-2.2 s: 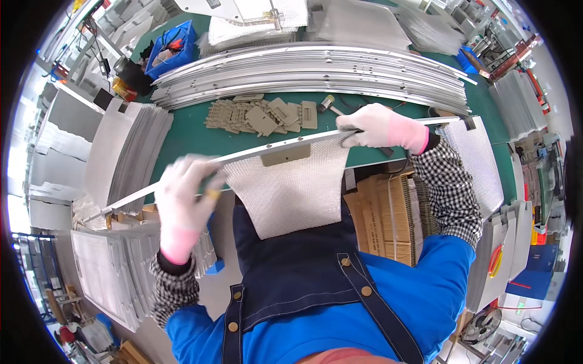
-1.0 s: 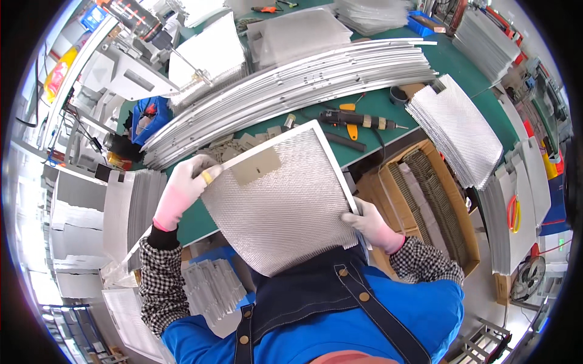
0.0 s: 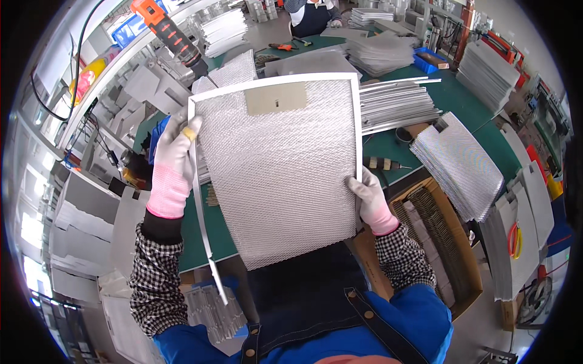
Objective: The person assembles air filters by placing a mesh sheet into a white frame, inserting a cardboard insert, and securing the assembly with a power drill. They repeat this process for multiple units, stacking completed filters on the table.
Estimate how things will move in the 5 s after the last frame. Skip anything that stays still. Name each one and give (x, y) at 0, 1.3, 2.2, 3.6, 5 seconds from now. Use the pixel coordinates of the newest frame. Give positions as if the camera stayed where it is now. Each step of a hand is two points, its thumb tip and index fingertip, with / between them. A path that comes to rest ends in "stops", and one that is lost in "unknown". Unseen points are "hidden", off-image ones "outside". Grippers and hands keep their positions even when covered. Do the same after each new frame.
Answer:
mesh filter panel with white frame: (281, 168) (242, 199) (255, 191) (293, 159) (269, 261)
left hand: (195, 115)/(197, 109) (164, 186)/(173, 178) (194, 205)/(203, 199) (237, 227)/(241, 223) (232, 234)/(226, 231)
right hand: (350, 178)/(342, 165) (304, 199)/(298, 188) (325, 196)/(318, 187) (358, 178)/(351, 171) (280, 217)/(280, 212)

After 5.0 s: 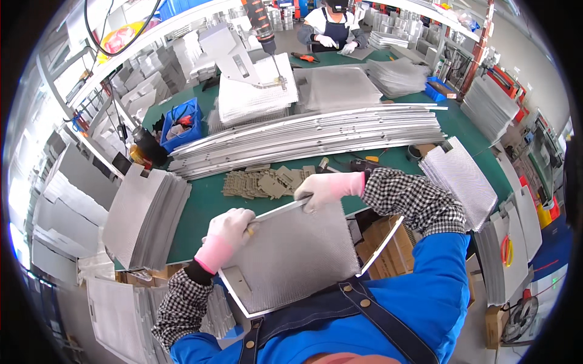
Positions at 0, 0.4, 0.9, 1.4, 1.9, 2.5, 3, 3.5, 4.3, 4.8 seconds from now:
mesh filter panel with white frame: (291, 255) (284, 262) (285, 259) (300, 269) (293, 265) (258, 220) (280, 178) (300, 228) (297, 234) (309, 233)
left hand: (256, 224)/(250, 221) (266, 228)/(260, 222) (263, 227)/(261, 220) (315, 219)/(326, 187) (300, 221)/(304, 195) (219, 195)/(216, 179) (214, 177)/(216, 172) (237, 197)/(211, 176) (282, 208)/(272, 202) (281, 207)/(280, 198)
right hand: (308, 211)/(306, 208) (287, 221)/(283, 216) (323, 212)/(323, 207) (332, 224)/(329, 221) (318, 211)/(336, 196) (321, 195)/(320, 184) (342, 147)/(344, 135) (313, 171)/(313, 171) (317, 190)/(311, 183) (302, 201)/(297, 189)

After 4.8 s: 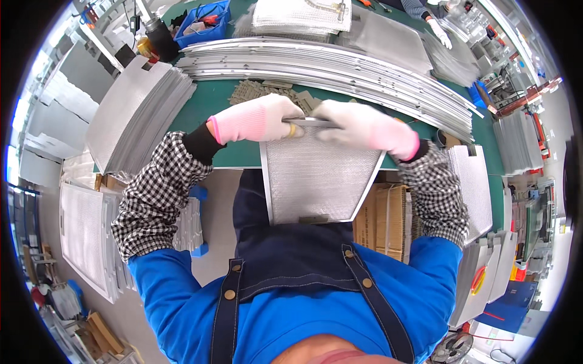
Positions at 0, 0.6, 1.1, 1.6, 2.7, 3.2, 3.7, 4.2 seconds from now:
mesh filter panel with white frame: (317, 173) (320, 175) (323, 182) (310, 175) (232, 96) (224, 94) (231, 90) (231, 93)
small hammer with black handle: (374, 124) (374, 124) (374, 124) hidden (363, 98) (338, 63) (349, 57) (359, 129)
left hand: (297, 134)/(297, 123) (318, 133)/(287, 90) (299, 160)/(305, 138) (272, 131)/(268, 123) (325, 92)/(316, 64) (321, 83)/(306, 70) (329, 76)/(311, 66) (321, 80)/(308, 70)
right hand: (322, 135)/(320, 121) (329, 141)/(323, 129) (348, 157)/(325, 145) (293, 137)/(284, 118) (359, 102)/(359, 102) (344, 72)/(339, 56) (364, 69)/(350, 52) (354, 128)/(357, 118)

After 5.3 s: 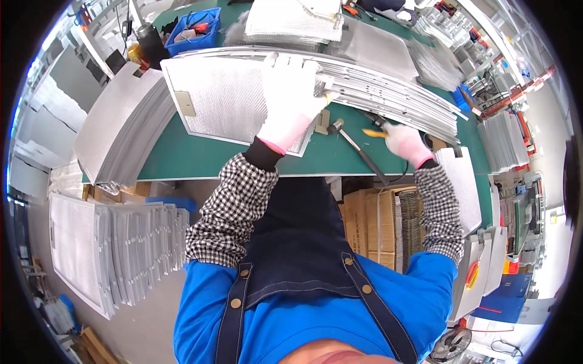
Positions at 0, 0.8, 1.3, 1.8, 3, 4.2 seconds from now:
mesh filter panel with white frame: (235, 100) (238, 101) (234, 108) (231, 106) (234, 103) (232, 160)
yellow plastic scraper: (375, 133) (336, 101) (376, 122) (362, 130) stops
orange power drill with white screw feeder: hidden hidden hidden outside (405, 56) hidden
left hand: (333, 93)/(318, 72) (333, 102)/(315, 81) (331, 105)/(318, 91) (325, 100)/(311, 94) (328, 114)/(324, 100) (135, 149)/(150, 138)
right hand: (388, 134)/(388, 131) (367, 95)/(365, 86) (385, 137)/(390, 128) outside outside unknown

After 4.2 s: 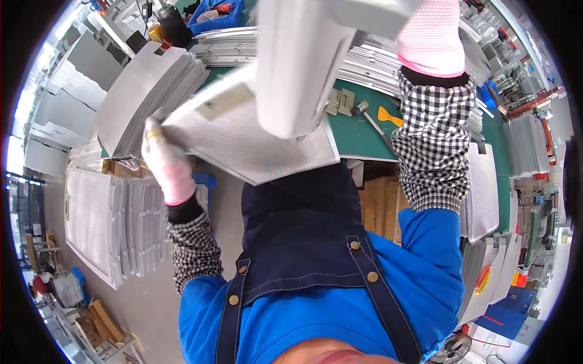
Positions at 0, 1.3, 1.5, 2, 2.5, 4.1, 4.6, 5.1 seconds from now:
mesh filter panel with white frame: (251, 136) (307, 166) (310, 169) (293, 185) (298, 146) hidden hidden hidden
orange power drill with white screw feeder: hidden (315, 33) (329, 37) (373, 88) (314, 8) outside stops
thin see-through mesh sheet: (392, 22) (392, 22) (392, 22) (392, 22) (392, 22) (392, 22) (428, 22) (424, 44)
notched silver mesh sheet: (132, 93) (132, 93) (132, 93) (132, 93) (132, 93) (132, 93) (129, 62) (111, 103)
left hand: (152, 125)/(168, 115) (300, 139)/(293, 126) (294, 141)/(288, 133) (289, 150)/(289, 139) (243, 143)/(243, 142) (178, 58)/(174, 46) (117, 33)/(111, 22) (171, 60)/(170, 51)

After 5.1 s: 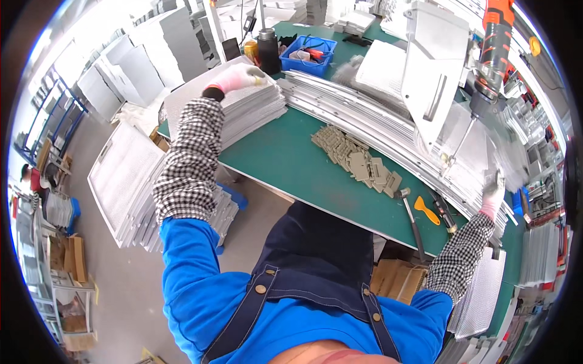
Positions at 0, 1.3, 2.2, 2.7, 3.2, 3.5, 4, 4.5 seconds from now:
thin see-through mesh sheet: (469, 150) (489, 209) (457, 171) (469, 227) (379, 200) (362, 205) (362, 206) (354, 207)
notched silver mesh sheet: (196, 96) (226, 55) (180, 100) (278, 149) (361, 195) (351, 205) stops
bright corrugated mesh sheet: (383, 71) (383, 71) (383, 71) (383, 71) (383, 71) (383, 71) (383, 71) (399, 75)
left hand: (257, 83)/(257, 74) (217, 10)/outside (250, 76)/(251, 67) unknown
right hand: (498, 170)/(496, 163) (512, 239)/(518, 224) (500, 226)/(500, 213) (497, 230)/(497, 213) (409, 207)/(406, 198) (393, 217)/(391, 208) (390, 219)/(389, 213) (422, 84)/(438, 77)

